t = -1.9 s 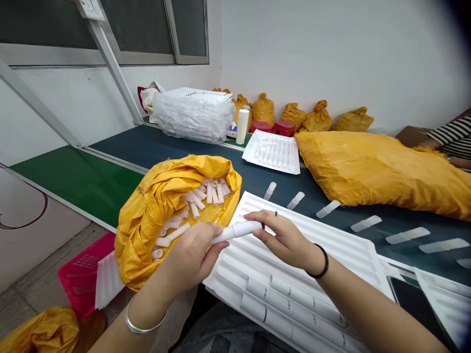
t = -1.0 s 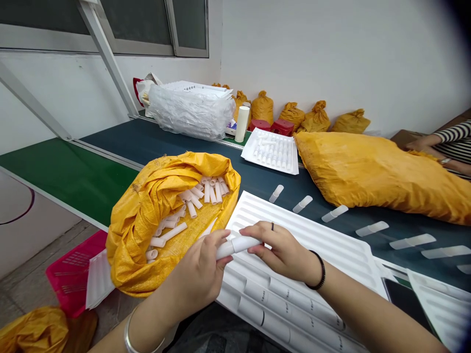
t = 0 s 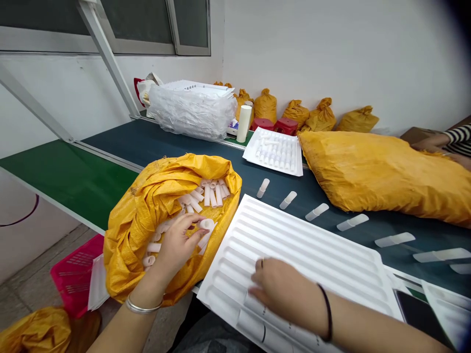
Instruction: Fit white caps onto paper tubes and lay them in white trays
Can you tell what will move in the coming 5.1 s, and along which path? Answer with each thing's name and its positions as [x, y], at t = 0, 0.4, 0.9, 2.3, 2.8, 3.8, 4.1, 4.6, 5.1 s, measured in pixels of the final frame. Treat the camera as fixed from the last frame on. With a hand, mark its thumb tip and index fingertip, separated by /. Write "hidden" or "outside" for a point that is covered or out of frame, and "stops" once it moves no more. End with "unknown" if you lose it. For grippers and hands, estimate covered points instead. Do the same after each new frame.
white tube: [205, 226] [225, 258] hidden [258, 188] [313, 226] stops
white tube: hidden hidden hidden [212, 232] [217, 230] hidden hidden [225, 226] [258, 183]
white printed cap: [255, 285] [253, 265] [255, 249] hidden [303, 232] stops
white printed cap: [251, 325] [251, 325] [251, 325] [251, 325] [247, 325] [264, 266] [255, 261] [242, 222] [254, 190]
left hand: [205, 228]/[204, 219] [221, 241]/[209, 221] [231, 257]/[230, 245] [209, 235]/[210, 236] [214, 229]/[214, 222] [231, 264]/[239, 244] [230, 261]/[239, 237] [214, 235]/[213, 214] [194, 217]/[203, 213]
right hand: [254, 278]/[259, 278] [255, 269]/[248, 256] [262, 250]/[251, 233] [254, 191]/[258, 191] [254, 338]/[255, 329] [265, 255]/[253, 240] [259, 249]/[248, 239] [245, 222]/[245, 215] [254, 192]/[259, 191]

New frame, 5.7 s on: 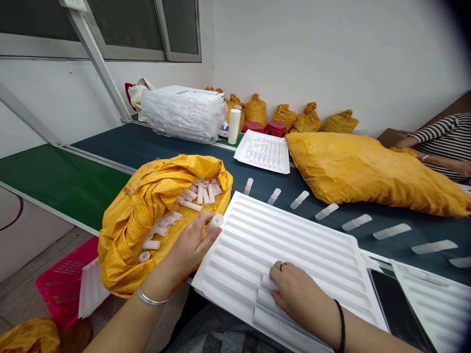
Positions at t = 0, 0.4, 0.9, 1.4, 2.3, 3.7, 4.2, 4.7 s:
white tube: [215, 223] [227, 249] [212, 253] [203, 244] [204, 242] [251, 182] [258, 185] [258, 185]
white tube: hidden hidden hidden hidden hidden hidden [205, 218] [225, 241]
white printed cap: [270, 283] [254, 237] [245, 241] [238, 235] [236, 240] [247, 189] [255, 193] [255, 193]
white printed cap: hidden [266, 299] [266, 299] [266, 299] [266, 299] [266, 299] [261, 272] [253, 237]
left hand: [216, 228]/[216, 218] [224, 249]/[227, 233] [223, 250]/[227, 232] [218, 246]/[223, 229] [213, 246]/[226, 233] [162, 231]/[166, 232] [200, 219]/[193, 210] [227, 241]/[219, 235]
right hand: [282, 289]/[275, 288] [260, 241]/[250, 228] [256, 244]/[245, 230] [247, 236]/[241, 226] [241, 225]/[244, 244] [249, 189]/[253, 188] [266, 299]/[260, 293] [262, 244]/[242, 227]

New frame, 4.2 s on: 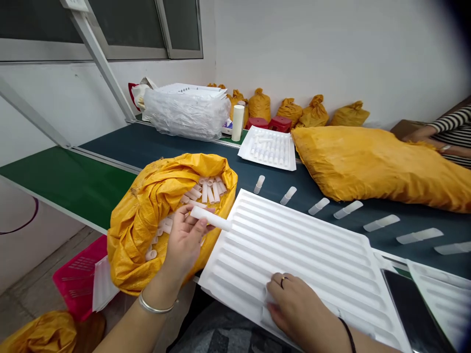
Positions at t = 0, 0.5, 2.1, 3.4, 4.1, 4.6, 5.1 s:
white tube: [210, 218] [232, 243] [253, 178] [277, 187] stops
white tube: hidden hidden hidden [224, 256] [240, 252] [227, 243] [245, 195]
white printed cap: [268, 274] [260, 238] hidden [272, 196] stops
white printed cap: hidden [274, 322] [274, 322] [283, 252] [264, 234] [254, 231] [257, 211]
left hand: [205, 219]/[198, 210] [232, 241]/[224, 235] unknown
right hand: [274, 299]/[267, 293] [269, 244]/[248, 227] [250, 184]/[250, 180] [282, 252]/[274, 241] [270, 238]/[260, 224] [255, 232]/[248, 225] [244, 201]/[245, 197]

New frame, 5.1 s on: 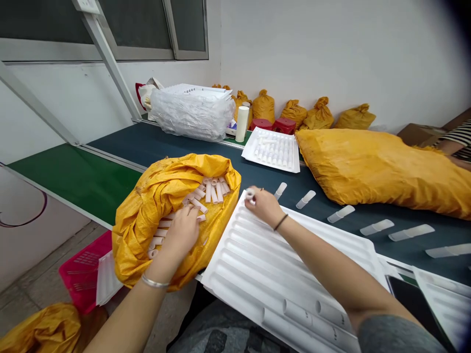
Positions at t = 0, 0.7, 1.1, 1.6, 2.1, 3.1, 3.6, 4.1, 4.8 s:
white tube: [250, 195] [321, 193] stops
white tube: [199, 219] [220, 209] [243, 213] [264, 224] [248, 219] [223, 219] [262, 177] [285, 185] [285, 185]
white tube: hidden hidden hidden hidden hidden hidden [191, 221] [240, 226] [299, 285]
white printed cap: [261, 212] [265, 187] [265, 187] [265, 187] [265, 187] [265, 187] hidden hidden hidden
white printed cap: [274, 321] [272, 312] [271, 308] [264, 228] [257, 226] [257, 194] [258, 185] [272, 193] [272, 193]
white printed cap: hidden hidden hidden hidden hidden hidden hidden [297, 308] [285, 249]
left hand: [201, 220]/[203, 209] [216, 218]/[217, 210] [232, 228]/[233, 218] [239, 242]/[245, 226] [233, 238]/[241, 223] [218, 239]/[216, 212] [188, 223]/[190, 219] [231, 231]/[232, 220] [259, 264]/[264, 251]
right hand: [248, 201]/[248, 197] [270, 301]/[277, 292] [279, 319]/[270, 301] [269, 236]/[257, 224] [259, 224]/[251, 225] [243, 221]/[244, 218] [256, 181]/[259, 179] [303, 321]/[297, 312] [293, 258]/[280, 239]

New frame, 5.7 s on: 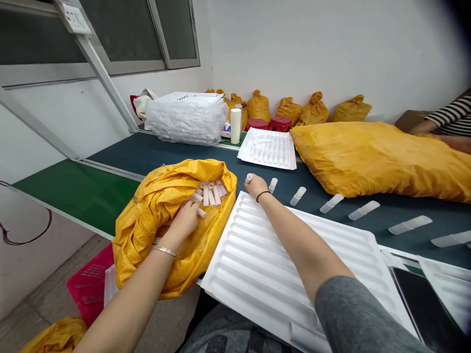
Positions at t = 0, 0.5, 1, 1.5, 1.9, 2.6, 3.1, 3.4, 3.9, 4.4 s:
white tube: [249, 178] [279, 178] stops
white tube: [200, 212] [230, 208] [259, 213] [281, 234] [276, 239] [241, 223] [256, 177] [305, 181] stops
white tube: hidden hidden hidden hidden hidden hidden hidden hidden [238, 218] [271, 235]
white printed cap: [267, 205] [262, 185] [262, 185] [262, 185] [262, 185] [262, 185] hidden hidden hidden hidden
white printed cap: hidden [331, 302] [318, 274] [304, 243] [292, 243] [262, 199] [253, 187] [257, 187] [264, 189] [264, 189]
white printed cap: hidden hidden hidden hidden hidden [305, 328] [305, 328] [305, 328] [305, 328] [320, 336]
white grooved tray: [297, 273] [297, 273] [297, 273] [297, 273] [297, 273] [297, 273] [297, 273] [298, 261] [308, 265] [308, 265]
left hand: [196, 211]/[202, 204] [224, 217]/[226, 208] [251, 231]/[253, 218] [263, 249]/[266, 236] [262, 253]/[265, 242] [231, 237]/[229, 213] [208, 198]/[213, 198] [210, 202]/[211, 207] [232, 224]/[235, 213] [260, 246]/[260, 235]
right hand: [246, 184]/[249, 181] [296, 230]/[300, 233] unknown

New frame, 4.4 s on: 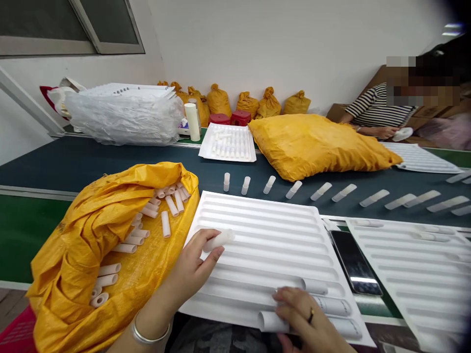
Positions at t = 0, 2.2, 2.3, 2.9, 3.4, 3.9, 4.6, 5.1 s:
white tube: [218, 240] [226, 173] [224, 176] [234, 178] stops
white tube: hidden hidden hidden [174, 215] [234, 231] [237, 238] [235, 239] [222, 243]
white printed cap: [274, 322] hidden hidden [233, 187] stops
white printed cap: [315, 286] [315, 286] [315, 286] [315, 286] [298, 245] [265, 240] [258, 239] [241, 243]
right hand: [288, 317]/[276, 306] [221, 180]/[224, 177] [219, 177]/[222, 174] [293, 241]/[292, 250] [308, 259]/[300, 249] [278, 248]/[262, 233] [261, 229]/[262, 243] [242, 251]/[233, 239]

